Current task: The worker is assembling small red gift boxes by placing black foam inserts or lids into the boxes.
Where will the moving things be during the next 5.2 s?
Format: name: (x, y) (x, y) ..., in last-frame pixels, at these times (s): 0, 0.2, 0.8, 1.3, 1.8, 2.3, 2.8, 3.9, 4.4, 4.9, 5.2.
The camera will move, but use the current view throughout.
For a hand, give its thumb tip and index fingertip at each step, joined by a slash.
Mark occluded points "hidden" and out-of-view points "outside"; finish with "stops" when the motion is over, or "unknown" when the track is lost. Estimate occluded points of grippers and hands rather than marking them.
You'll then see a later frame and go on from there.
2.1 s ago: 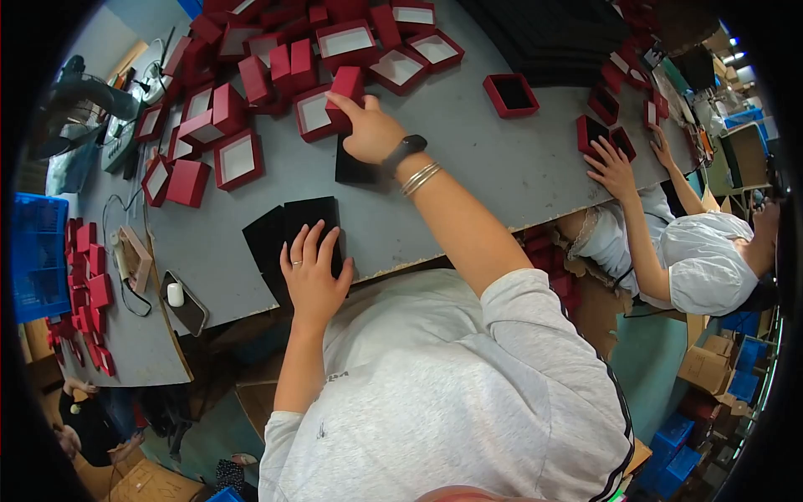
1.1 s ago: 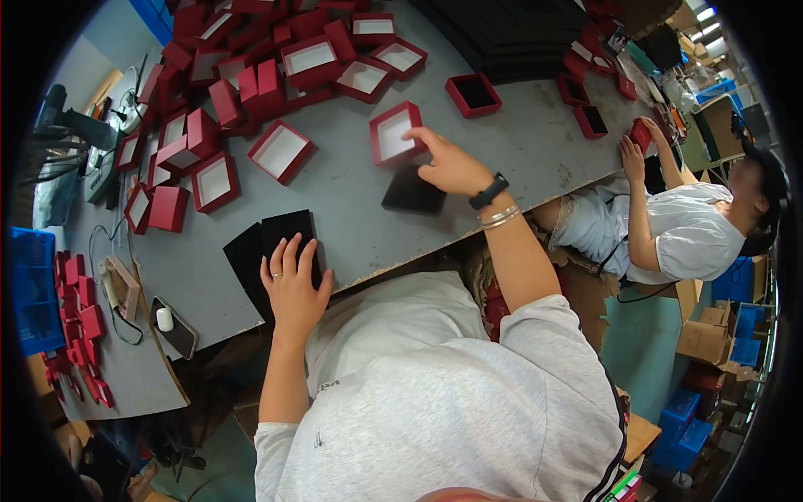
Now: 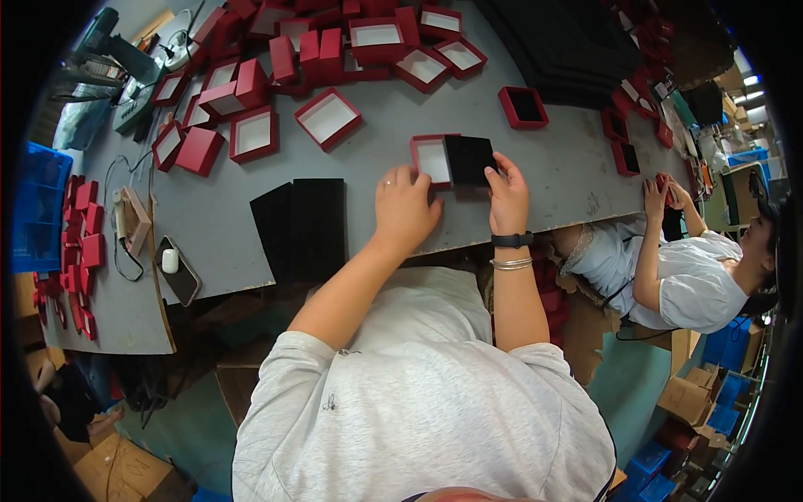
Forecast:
red box tray with white lining: (430, 161) (431, 206) (437, 225) (436, 232) (440, 214) (444, 196) (446, 195) (602, 151) stops
black square foam insert: (469, 161) (444, 178) (445, 198) (442, 199) (438, 193) (442, 196) (445, 194) (604, 150) stops
red box tray with white lining: (327, 119) (327, 119) (327, 119) (327, 119) (327, 119) (327, 119) (327, 119) (336, 124) (405, 159) (409, 171) (389, 185)
black square foam insert: (319, 203) (319, 203) (319, 203) (319, 203) (319, 203) (319, 203) (319, 203) (319, 203) (395, 217) (413, 158) (389, 176)
black square foam insert: (319, 254) (319, 254) (319, 254) (319, 254) (319, 254) (319, 254) (319, 254) (335, 241) (350, 276) (282, 207) (323, 194)
black square foam insert: (280, 257) (280, 257) (280, 257) (280, 257) (280, 257) (280, 257) (280, 257) (280, 257) (280, 257) (306, 253) (341, 250)
left hand: (437, 205)/(425, 183) (434, 237)/(419, 205) (442, 232)/(417, 175) (442, 230)/(424, 180) (439, 228)/(431, 185) (432, 221)/(428, 184) (424, 212)/(416, 178) (334, 245)/(299, 208) (343, 255)/(346, 222) (283, 212)/(262, 192) (327, 204)/(317, 179)
right hand: (487, 169)/(493, 153) (462, 182)/(468, 165) (464, 197)/(466, 184) (444, 226)/(459, 195) (439, 214)/(452, 179) (449, 237)/(451, 218) (452, 228)/(452, 218) (358, 147)/(347, 130) (399, 212)/(399, 186) (417, 148)/(427, 124) (397, 166)/(408, 135)

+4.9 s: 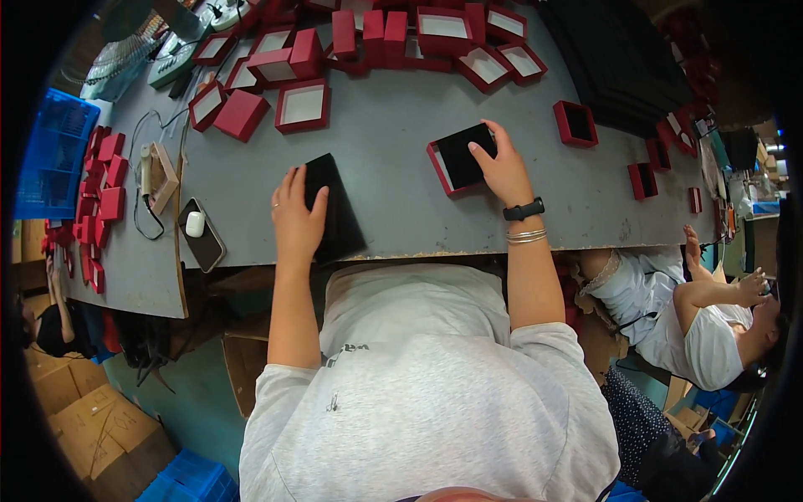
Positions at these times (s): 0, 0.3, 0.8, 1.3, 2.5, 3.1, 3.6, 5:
red box tray with white lining: (457, 168) (435, 179) (421, 194) (426, 189) (422, 190) (612, 170) stops
black square foam insert: (463, 156) (436, 170) (423, 184) (423, 185) (419, 189) (613, 169) stops
red box tray with white lining: (483, 68) (483, 68) (483, 68) (483, 68) (483, 68) (483, 68) (473, 84) (459, 182)
black square foam insert: (324, 186) (370, 178) (355, 171) (355, 171) (355, 171) (369, 184) (347, 204) (461, 166)
black square foam insert: (341, 236) (379, 237) hidden hidden hidden (399, 238) stops
left hand: (322, 190)/(302, 167) (370, 189)/(363, 162) (426, 226)/(402, 161) (419, 225)/(401, 161) (415, 226)/(403, 162) (384, 216)/(340, 170) (371, 216)/(319, 179) (454, 203)/(452, 132)
right hand: (469, 146)/(481, 124) (446, 161)/(460, 132) (422, 185)/(443, 142) (403, 243)/(411, 201) (424, 238)/(419, 226) (472, 171)/(479, 149) (459, 115)/(471, 100) (474, 157)/(480, 132)

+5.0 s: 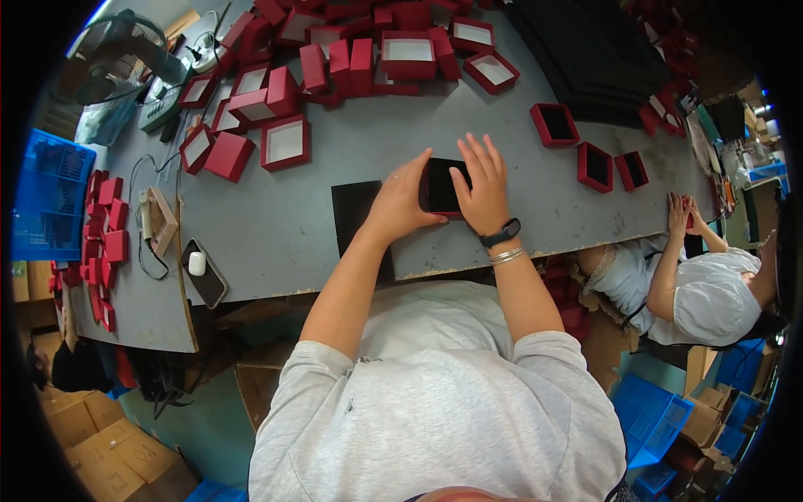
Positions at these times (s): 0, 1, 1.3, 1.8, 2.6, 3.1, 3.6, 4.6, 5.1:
red box tray with white lining: (442, 201) (453, 193) (452, 193) (450, 188) (463, 188) (573, 181) stops
black square foam insert: (443, 184) (450, 188) (448, 192) (446, 186) (463, 187) (574, 179) stops
red box tray with white lining: (285, 142) (285, 142) (285, 142) (285, 142) (285, 142) (278, 149) (309, 185) (339, 222) (321, 242)
black square foam insert: (354, 205) (354, 205) (354, 205) (354, 205) (354, 205) (354, 205) (354, 206) (397, 177) (355, 218)
black square foam insert: (380, 264) (380, 264) (380, 264) (380, 264) (380, 264) (380, 264) (367, 265) (460, 234) (425, 253)
left hand: (441, 221)/(431, 152) (440, 224)/(434, 156) (441, 224)/(434, 157) (437, 219)/(436, 158) (438, 216)/(436, 159) (296, 164)/(285, 159) (319, 205)/(314, 199) (337, 250)/(329, 244) (333, 234)/(314, 198)
right hand: (455, 174)/(457, 148) (440, 234)/(438, 211) (452, 211)/(460, 190) (437, 205)/(457, 177) (472, 220)/(473, 207) (500, 211)/(507, 193) (349, 275)/(346, 239) (406, 246)/(409, 201) (402, 271)/(376, 249)

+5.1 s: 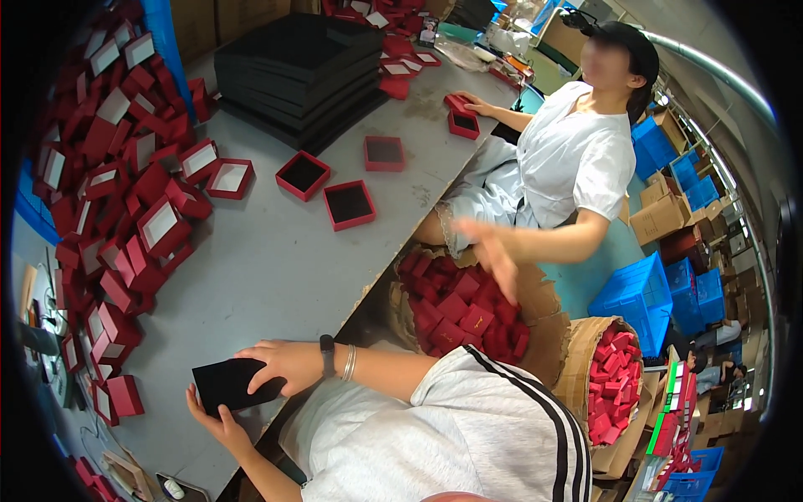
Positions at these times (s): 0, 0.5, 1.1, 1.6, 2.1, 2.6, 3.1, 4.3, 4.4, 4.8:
red box tray with white lining: (220, 415) hidden hidden hidden hidden hidden hidden hidden (248, 414) (246, 405)
black square foam insert: (217, 385) (228, 370) (234, 361) (240, 362) (228, 364) (233, 369) (235, 368) (237, 376) (234, 380) (239, 370)
black square foam insert: (261, 382) (280, 355) (274, 359) (281, 361) (273, 364) (275, 368) (259, 370) (264, 376) (269, 372) (279, 370)
left hand: (222, 403)/(192, 387) (240, 385)/(212, 371) (237, 366)/(228, 348) (236, 369)/(223, 354) (224, 372)/(205, 357) (225, 373)/(209, 360) (228, 371)/(212, 360) (257, 398)/(225, 391) (255, 399)/(227, 394) (248, 398)/(228, 389)
right hand: (287, 389)/(255, 391) (263, 398)/(240, 365) (266, 389)/(243, 352) (266, 381)/(250, 351) (264, 382)/(245, 358) (267, 391)/(248, 364) (269, 390)/(247, 358) (271, 388)/(247, 359) (270, 390)/(247, 362) (270, 388)/(255, 364)

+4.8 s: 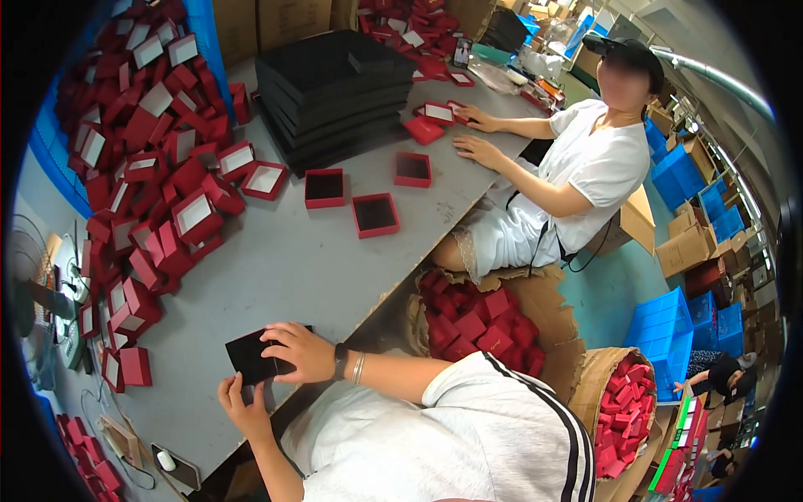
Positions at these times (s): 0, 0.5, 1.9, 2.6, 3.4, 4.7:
red box tray with white lining: (252, 390) (257, 378) (259, 352) (260, 350) (258, 356) (251, 357)
black square foam insert: (289, 355) (288, 348) (298, 338) (298, 339) (276, 302) (281, 366)
left hand: (256, 385)/(237, 373) (257, 385)/(248, 375) (288, 368)/(261, 350) (288, 367)/(247, 340) (275, 370)/(270, 369) (266, 380)/(256, 382)
right hand: (279, 377)/(267, 353) (279, 372)/(266, 338) (285, 354)/(278, 324) (286, 354)/(278, 326) (262, 315)/(258, 280) (281, 374)/(279, 360)

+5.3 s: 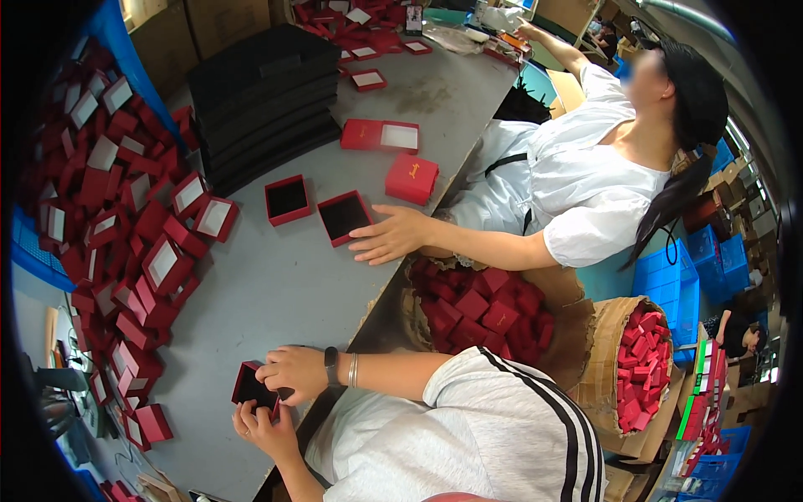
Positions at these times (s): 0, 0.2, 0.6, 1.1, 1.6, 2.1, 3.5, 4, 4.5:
black square foam insert: (284, 392) (283, 392) (283, 391) (283, 390) (282, 390) (283, 391) (275, 376) stops
left hand: (277, 406)/(268, 415) (277, 406)/(268, 415) (277, 405)/(267, 414) (274, 404)/(265, 412) (273, 404)/(263, 413) (272, 404)/(264, 413) (276, 412)/(255, 401) (276, 409)/(256, 394) (275, 406)/(256, 392)
right hand: (288, 402)/(284, 389) (286, 402)/(283, 388) (286, 401)/(282, 388) (285, 401)/(281, 388) (285, 402)/(279, 388) (285, 401)/(280, 388) (278, 396)/(255, 361) (280, 390)/(253, 361) (274, 391)/(253, 362)

